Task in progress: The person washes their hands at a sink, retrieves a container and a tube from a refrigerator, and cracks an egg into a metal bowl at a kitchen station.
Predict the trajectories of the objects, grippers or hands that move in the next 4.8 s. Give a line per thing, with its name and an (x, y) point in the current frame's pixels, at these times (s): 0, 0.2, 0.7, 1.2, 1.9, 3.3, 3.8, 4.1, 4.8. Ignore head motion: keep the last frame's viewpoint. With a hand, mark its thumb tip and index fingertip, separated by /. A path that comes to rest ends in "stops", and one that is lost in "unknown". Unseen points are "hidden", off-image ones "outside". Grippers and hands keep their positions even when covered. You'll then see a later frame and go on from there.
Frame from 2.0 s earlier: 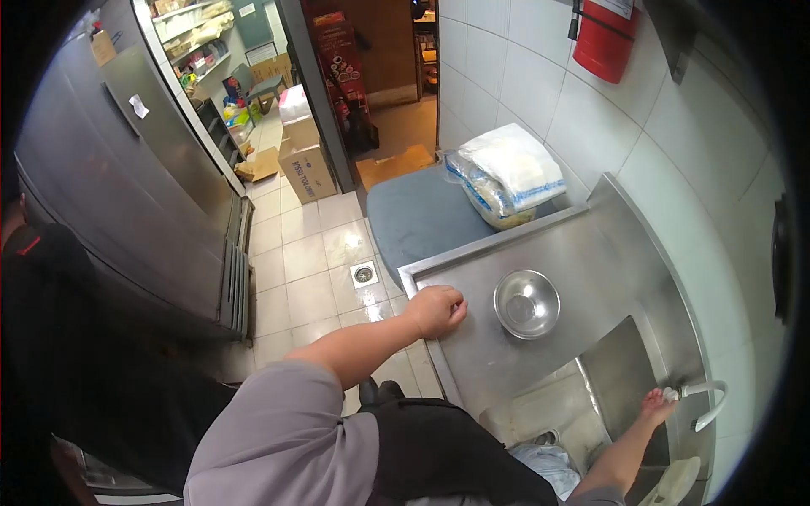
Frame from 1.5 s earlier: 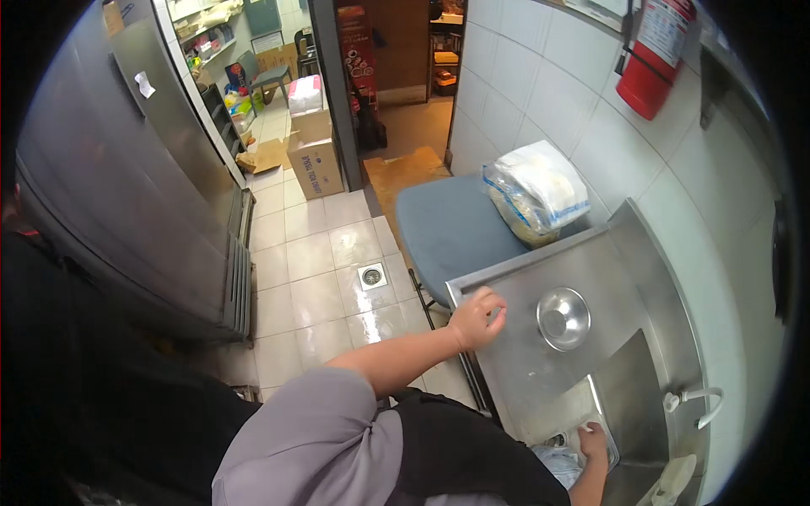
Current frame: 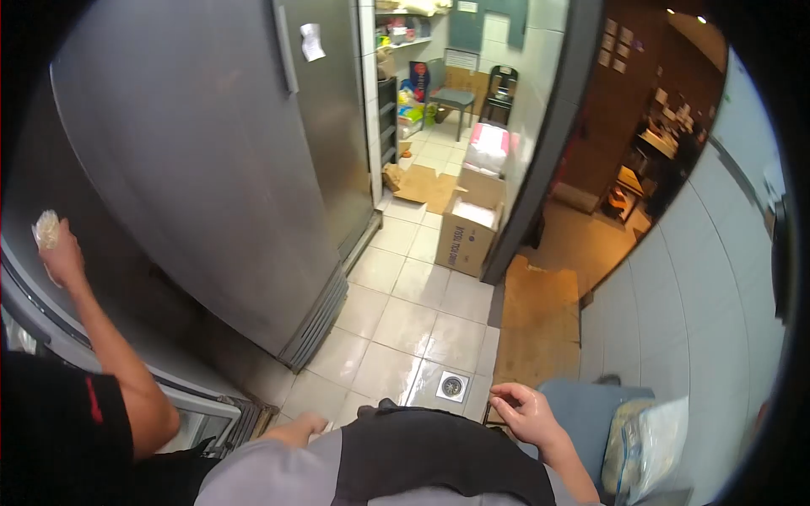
glass refrigerator door: hidden (73, 398) (73, 398) (73, 398) (63, 379) (74, 442) hidden hidden hidden
left hand: (322, 422)/(319, 422) (331, 368)/(328, 372) (294, 436)/(295, 445) (377, 501)/outside outside (96, 407)/(68, 424) (110, 459)/(94, 465) (138, 500)/outside unknown
right hand: (498, 400)/(498, 392) (461, 334)/(458, 322) (374, 285)/(377, 283) (213, 327)/(211, 327) (74, 314)/(81, 327) (99, 384)/(103, 392) (65, 373)/(68, 376) (49, 365)/(52, 366) (38, 365)/(36, 351)

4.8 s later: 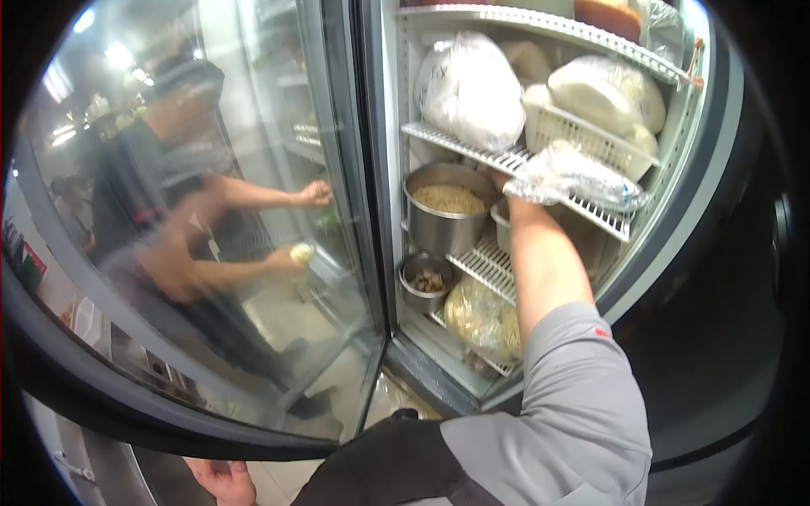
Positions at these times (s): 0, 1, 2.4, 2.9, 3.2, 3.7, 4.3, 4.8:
glass refrigerator door: (202, 228) (181, 216) (181, 216) (181, 216) (181, 216) (233, 385) outside hidden
white tube with red and blue label: hidden (429, 321) (97, 472) (103, 438) (121, 411) (148, 438) outside outside
plastic container with yellow lid: (525, 6) (525, 6) outside outside (504, 115) (572, 366) hidden outside
left hand: (238, 457)/(198, 430) (351, 429)/(339, 385) outside/(129, 463) (129, 462)/(127, 428) (142, 450)/(137, 400) (181, 463)/(170, 430) outside outside
right hand: (497, 152)/(514, 147) (446, 281)/(420, 264) outside unknown

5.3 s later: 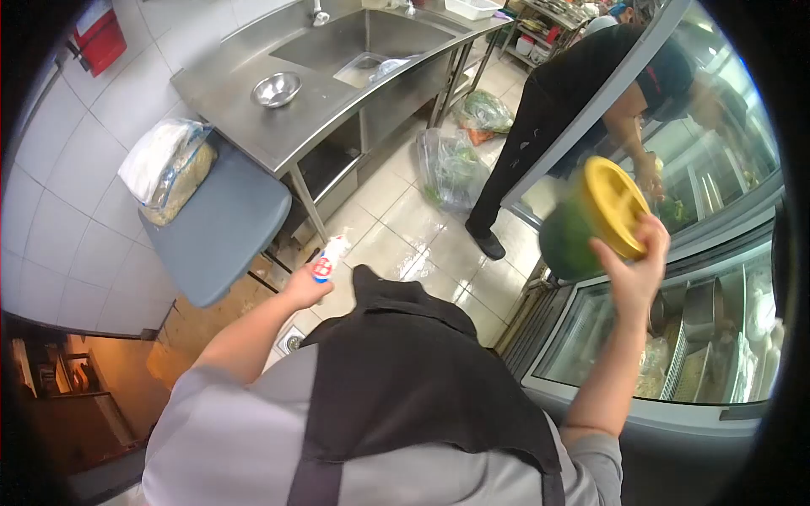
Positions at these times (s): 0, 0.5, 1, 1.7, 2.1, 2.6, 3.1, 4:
small metal bowl: (276, 89) (276, 89) (276, 89) (276, 89) (276, 89) (276, 89) (270, 93) (197, 147)
white tube with red and blue label: (328, 261) (286, 263) (230, 226) (224, 191) (248, 86) (236, 93) (243, 105) (166, 174)
plastic container with yellow lid: (592, 221) (414, 95) (345, 51) (324, 66) stops
left hand: (331, 286)/(322, 279) (290, 287)/(282, 282) (238, 244)/(230, 246) (238, 192)/(234, 201) (257, 94)/(242, 99) (251, 84)/(229, 104) (252, 102)/(245, 113) (180, 170)/(180, 177)
right hand: (601, 245)/(639, 240) (412, 101)/(452, 75) (341, 49)/(366, 28) (350, 59)/(358, 44) (377, 92)/(382, 88) (409, 124)/(415, 122) (387, 114)/(394, 116) (338, 49)/(337, 53)

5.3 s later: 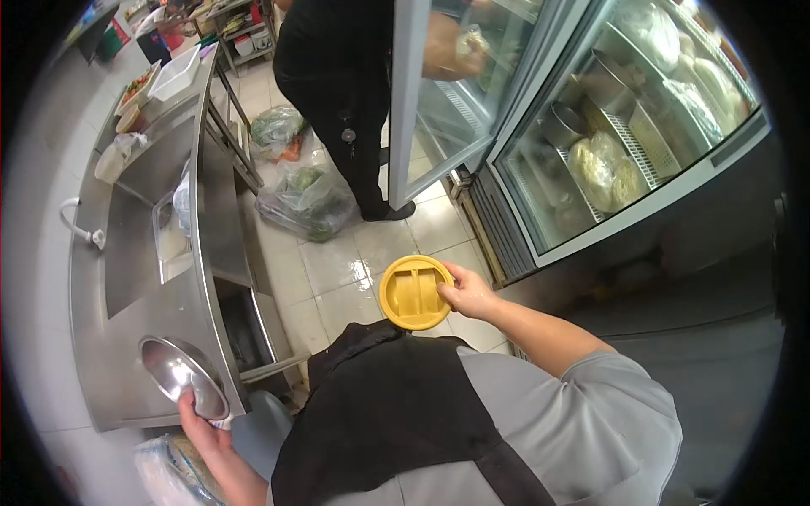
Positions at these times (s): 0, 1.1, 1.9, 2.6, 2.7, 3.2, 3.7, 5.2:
small metal bowl: (182, 376) (422, 132) (360, 244) (323, 378) (323, 375) (334, 390) (342, 410) (362, 419)
white tube with red and blue label: (220, 419) (400, 75) (318, 225) (295, 382) (296, 376) (304, 390) (315, 416) (330, 422)
plastic container with yellow lid: (416, 292) (544, 339) (543, 340) (524, 302) (525, 296) (536, 306) (529, 312) (523, 310)
left hand: (185, 388)/(194, 376) (406, 104)/(410, 89) (326, 243)/(324, 238) (310, 390)/(293, 395) (311, 387)/(293, 393) (321, 401)/(301, 406) (330, 421)/(314, 427) (347, 433)/(338, 439)
right hand: (440, 287)/(435, 266) (562, 349)/(565, 338) (561, 350)/(562, 338) (545, 310)/(543, 294) (546, 304)/(544, 287) (554, 313)/(554, 297) (548, 319)/(547, 302) (542, 314)/(539, 300)

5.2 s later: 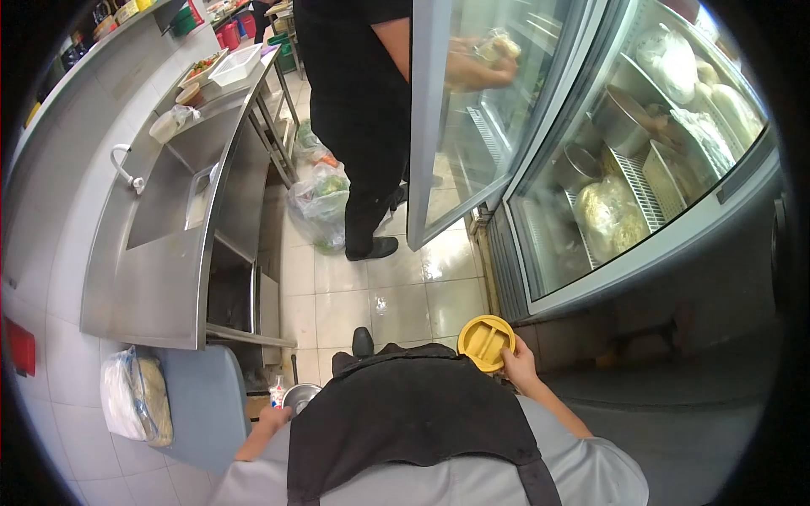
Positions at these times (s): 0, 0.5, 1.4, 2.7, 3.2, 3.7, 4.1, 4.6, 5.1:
small metal bowl: (301, 398) (298, 397) (301, 405) (297, 407) (296, 406) (294, 407) (287, 373) (262, 258) (223, 170)
white tube with red and blue label: (277, 396) (274, 393) (276, 403) (270, 401) (269, 405) (269, 406) (253, 362) (224, 252) (193, 181)
plastic container with yellow lid: (486, 343) (484, 348) (477, 347) (479, 345) (475, 347) (474, 342) (467, 328) (435, 274) (367, 192)
left hand: (288, 410)/(280, 414) (289, 411)/(277, 413) (288, 418)/(277, 421) (282, 414)/(271, 419) (284, 421)/(273, 424) (283, 424)/(272, 423) (266, 377)/(252, 374) (236, 264)/(234, 262) (207, 180)/(211, 181)
right hand: (503, 351)/(505, 337) (502, 355)/(503, 339) (497, 352)/(496, 337) (497, 351)/(498, 335) (494, 352)/(495, 338) (493, 347)/(494, 333) (485, 336)/(487, 320) (451, 279)/(454, 267) (383, 188)/(385, 182)

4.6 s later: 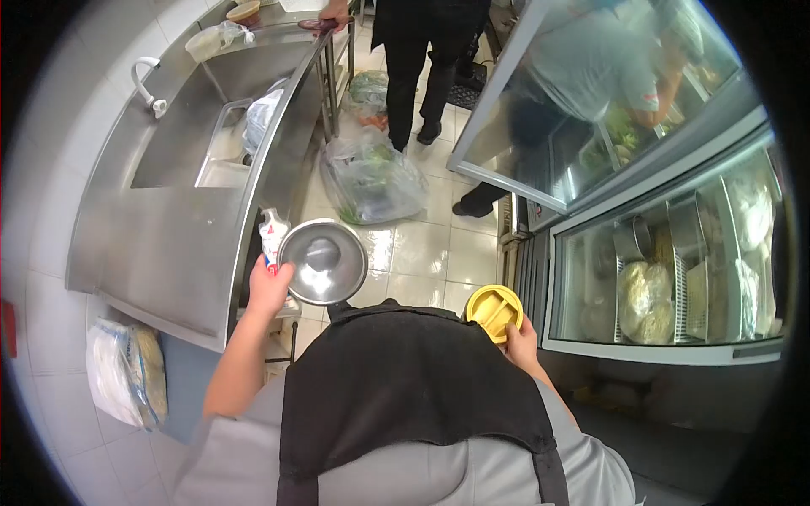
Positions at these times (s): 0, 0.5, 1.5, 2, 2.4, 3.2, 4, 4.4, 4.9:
small metal bowl: (323, 262) (286, 130) (235, 109) (233, 98) (303, 51) (360, 9) (380, 21) stops
white tube with red and blue label: (272, 244) (241, 137) (208, 117) (211, 108) (268, 44) (332, 7) (363, 10) stops
plastic container with yellow lid: (494, 312) (453, 208) (422, 72) (419, 67) (416, 72) (409, 74) (416, 74) (432, 71) (464, 52)
left hand: (289, 266)/(283, 257) (262, 141)/(264, 140) (222, 109)/(224, 116) (225, 98)/(228, 104) (283, 50)/(280, 51) (345, 10)/(328, 15) (365, 16)/(354, 15) stops
right hand: (509, 325)/(512, 310) (475, 212)/(475, 202) (439, 70)/(438, 71) (434, 65)/(433, 66) (432, 69)/(432, 70) (424, 73)/(425, 74) (429, 73)/(431, 74) (444, 71)/(445, 72) (475, 53)/(474, 55)

